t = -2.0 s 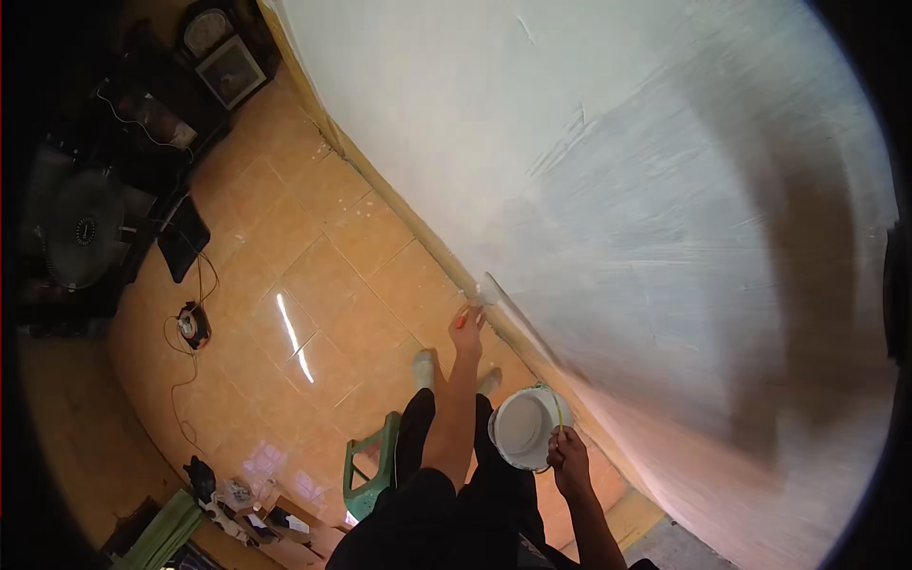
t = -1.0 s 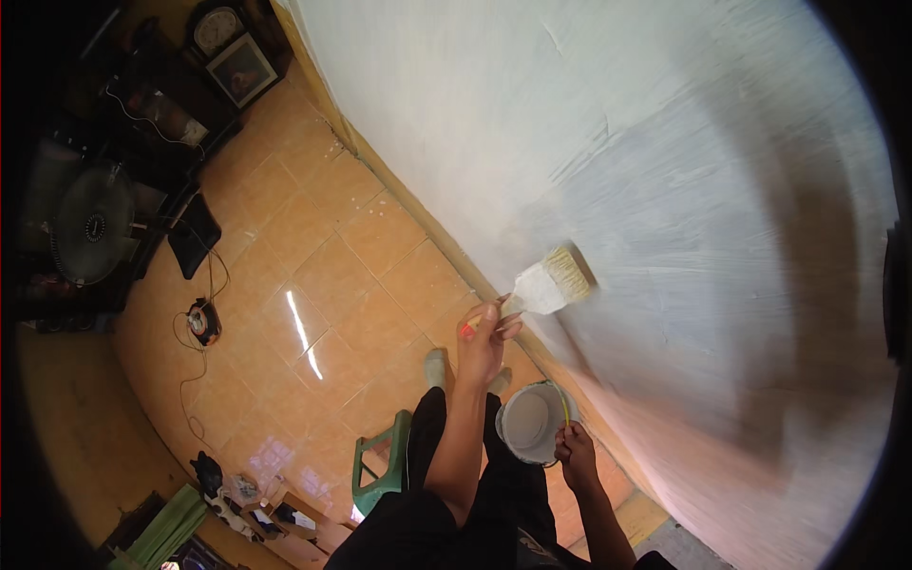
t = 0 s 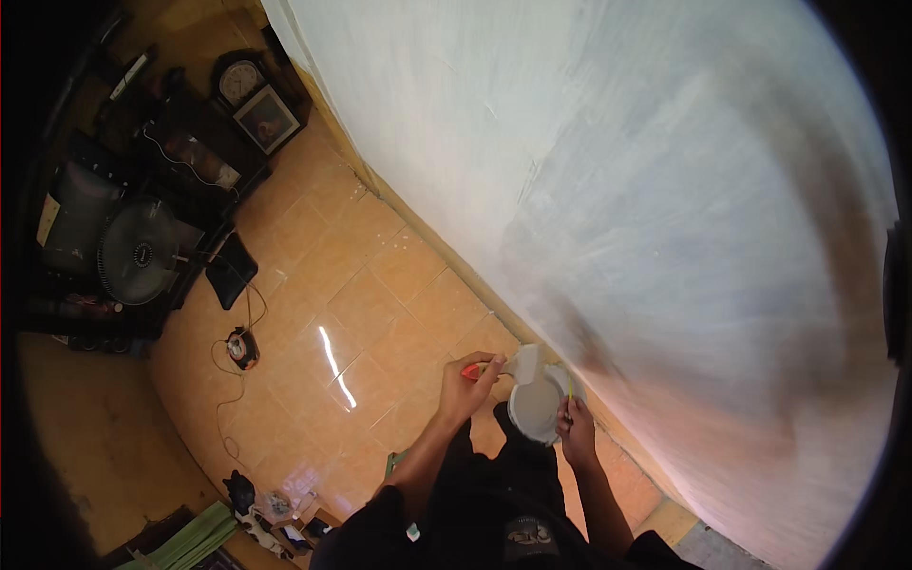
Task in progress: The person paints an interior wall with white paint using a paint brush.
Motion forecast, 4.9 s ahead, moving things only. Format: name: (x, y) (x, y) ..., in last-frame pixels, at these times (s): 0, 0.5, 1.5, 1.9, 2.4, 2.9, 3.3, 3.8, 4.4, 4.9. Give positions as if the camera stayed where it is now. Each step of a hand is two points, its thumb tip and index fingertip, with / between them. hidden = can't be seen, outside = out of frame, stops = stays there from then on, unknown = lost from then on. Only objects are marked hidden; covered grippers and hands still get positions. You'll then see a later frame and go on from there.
paint brush with red-tipped handle: (512, 366) (504, 367) (532, 353) (514, 359) (462, 323) (505, 315) (499, 316) (523, 318) (490, 299) (485, 289)
small paint bucket with yellow handle: (543, 405) (528, 393) (561, 393) (549, 388) (551, 386) (546, 397) (551, 400) (557, 407) (545, 411) (540, 407)
left hand: (496, 356)/(501, 360) (518, 350)/(499, 362) (542, 348)/(523, 357) (511, 338)/(503, 347) (438, 335)/(444, 328) (491, 323)/(493, 317) (493, 325)/(491, 321) (503, 328)/(507, 324) (478, 305)/(479, 302) (467, 297)/(469, 294)
right hand: (572, 399)/(563, 402) (581, 377)/(553, 375) (670, 370)/(567, 362) (663, 363)/(569, 359) (608, 375)/(565, 379) (602, 396)/(569, 404) (600, 397)/(570, 406) (606, 401)/(580, 409) (593, 405)/(570, 412) (589, 405)/(567, 412)

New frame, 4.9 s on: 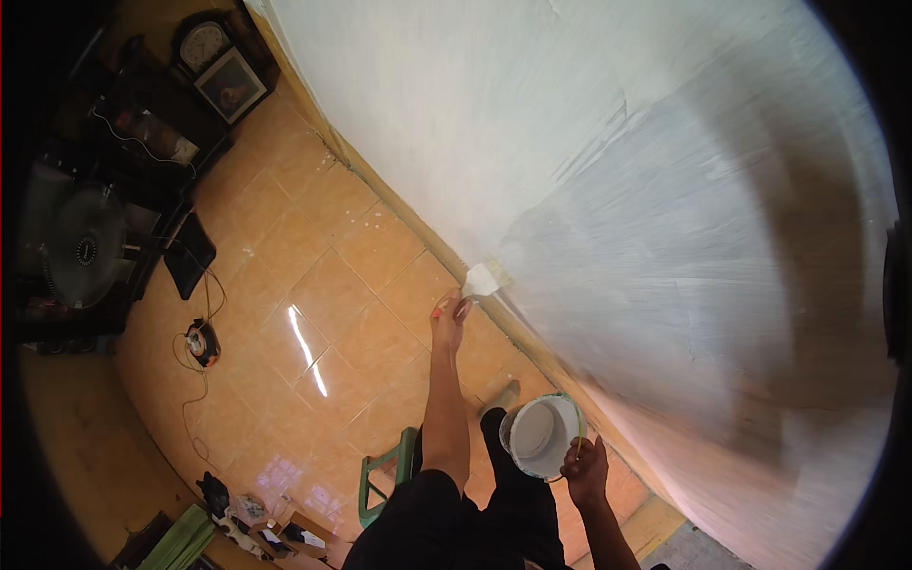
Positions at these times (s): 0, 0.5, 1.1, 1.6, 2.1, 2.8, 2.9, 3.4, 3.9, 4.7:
paint brush with red-tipped handle: (476, 284) (484, 282) (475, 286) (524, 330) (498, 326) (538, 347) (540, 349) (479, 302) (526, 300) (478, 289)
left hand: (453, 294)/(456, 289) (467, 291)/(469, 289) (453, 301)/(457, 295) (512, 350)/(514, 344) (481, 337)/(485, 333) (517, 365)/(521, 357) (516, 364)/(522, 357) (467, 313)/(467, 309) (482, 314)/(491, 308) (466, 299)/(468, 297)

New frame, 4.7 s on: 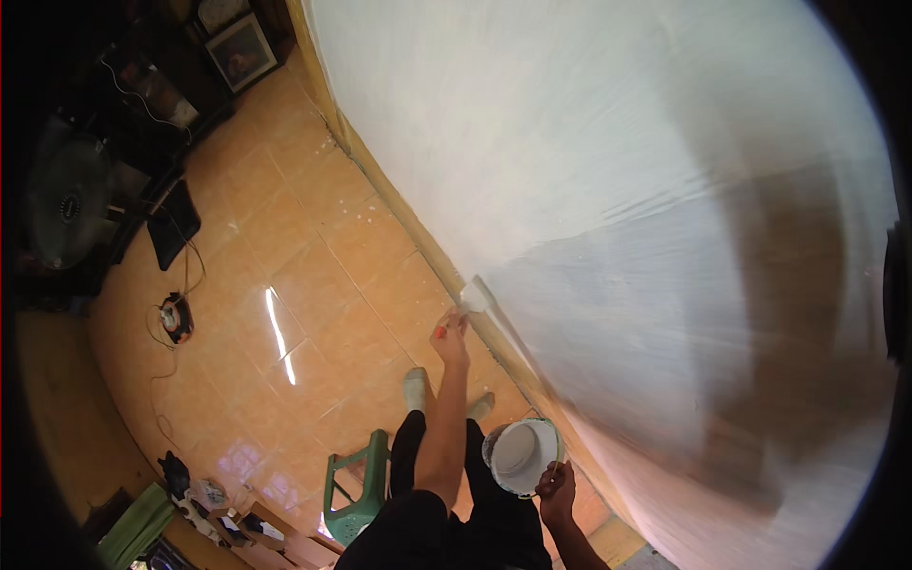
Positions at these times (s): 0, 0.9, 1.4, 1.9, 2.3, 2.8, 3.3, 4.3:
paint brush with red-tipped handle: (467, 302) (479, 435) (543, 486) (448, 423) (483, 457) (698, 512) (670, 522) hidden
small paint bucket with yellow handle: (523, 456) (538, 479) (586, 507) (505, 505) outside hidden hidden hidden
left hand: (454, 311)/(456, 309) (436, 433)/(445, 412) (580, 477)/(551, 454) (495, 453)/(475, 407) (585, 481)/(555, 406) (676, 565)/(648, 541) (634, 565)/(642, 524) unknown
right hand: (568, 462)/(551, 468) (597, 465)/(564, 468) (641, 480)/(585, 473) (625, 500)/(557, 452) outside unknown

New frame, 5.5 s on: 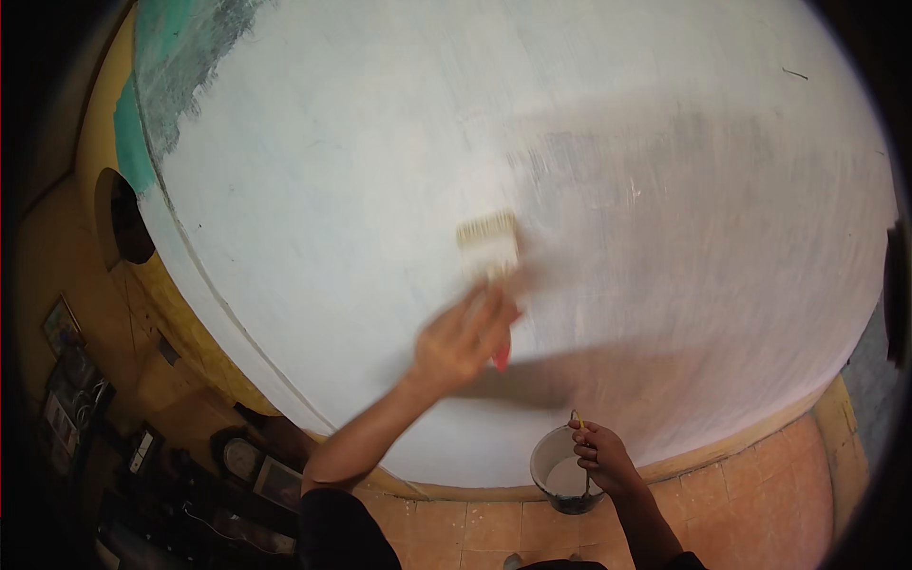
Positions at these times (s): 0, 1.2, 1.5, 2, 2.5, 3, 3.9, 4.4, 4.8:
paint brush with red-tipped handle: (493, 266) (547, 418) (577, 392) (578, 289) (583, 405) (494, 187) (517, 186) (585, 120) (633, 301)
small paint bucket with yellow handle: (570, 467) (622, 504) (633, 506) (635, 517) (650, 518) (626, 516) (601, 514) (630, 505) (642, 508)
left hand: (505, 321)/(507, 308) (550, 443)/(555, 435) (573, 404)/(581, 394) (583, 335)/(595, 326) (580, 415)/(587, 404) (486, 223)/(496, 215) (522, 238)/(540, 225) (593, 136)/(595, 131) (627, 345)/(642, 335)
right hand: (582, 431)/(572, 424) (625, 477)/(616, 472) (636, 482)/(626, 476) (643, 493)/(634, 487) (655, 493)/(647, 488) (638, 489)/(629, 484) (611, 489)/(603, 482) (633, 482)/(625, 477) (646, 484)/(638, 480)

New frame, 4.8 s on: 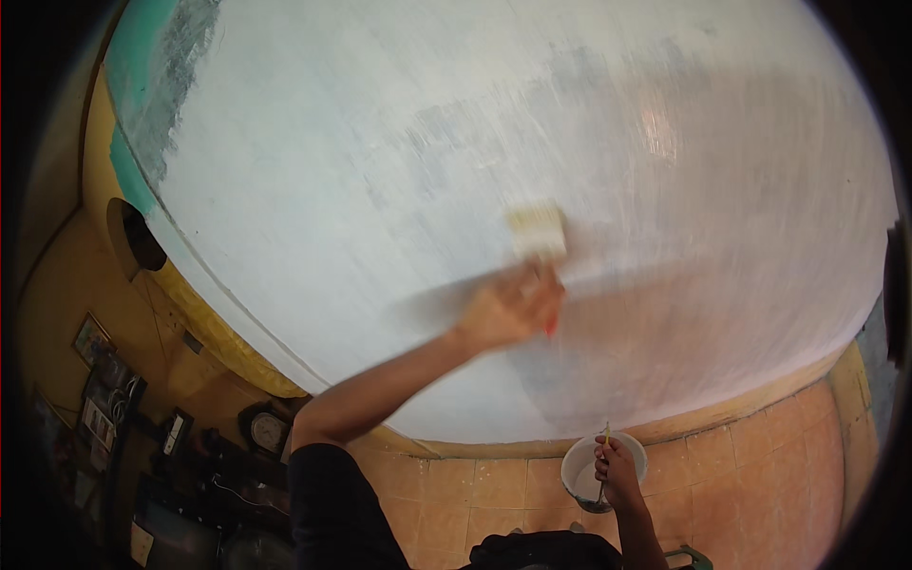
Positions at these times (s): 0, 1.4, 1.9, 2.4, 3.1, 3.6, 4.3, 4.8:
paint brush with red-tipped handle: (542, 254) (513, 422) (497, 410) (481, 423) (383, 293) (350, 224) (407, 299) (443, 296)
small paint bucket with yellow handle: (601, 470) (495, 443) (492, 434) (500, 426) (501, 416) (507, 423) (521, 442) (548, 452)
left hand: (539, 297)/(552, 287) (519, 428)/(519, 420) (509, 417)/(500, 418) (488, 428)/(486, 422) (378, 304)/(378, 298) (364, 260)/(363, 252) (406, 310)/(409, 301) (451, 338)/(455, 323)
right hand: (606, 445)/(599, 439) (532, 405)/(500, 413) (525, 399)/(495, 404) (514, 400)/(503, 393) (514, 384)/(505, 377) (524, 395)/(516, 387) (536, 414)/(528, 406) (565, 424)/(558, 415)

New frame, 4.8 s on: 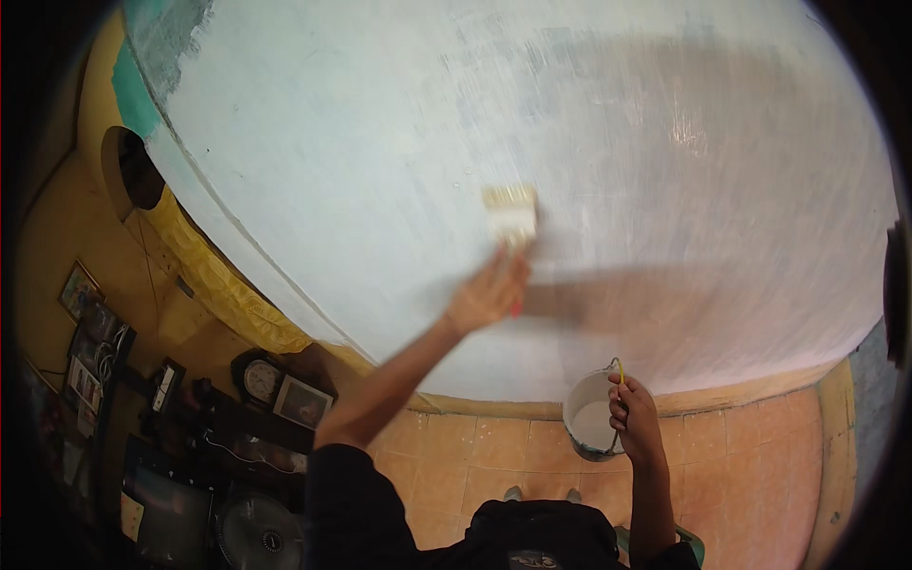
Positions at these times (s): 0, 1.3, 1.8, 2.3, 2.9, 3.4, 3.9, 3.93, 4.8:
paint brush with red-tipped handle: (513, 235) (515, 319) (360, 97) (501, 258) (462, 227) (489, 376) (534, 400) stops
small paint bucket with yellow handle: (603, 415) (625, 434) (586, 431) (555, 436) (572, 436) (563, 421) (540, 413) (539, 413) (557, 411)
left hand: (515, 283)/(526, 266) (508, 345)/(516, 338) (365, 135)/(371, 123) (492, 269)/(498, 266) (458, 275)/(472, 257) (497, 369)/(493, 368) (544, 389)/(535, 391) stops
right hand: (624, 385)/(613, 376) (634, 407)/(624, 401) (600, 403)/(590, 396) (567, 409)/(558, 403) (583, 409)/(576, 401) (585, 397)/(569, 393) (571, 387)/(544, 388) (571, 388)/(543, 389) (579, 389)/(559, 383)

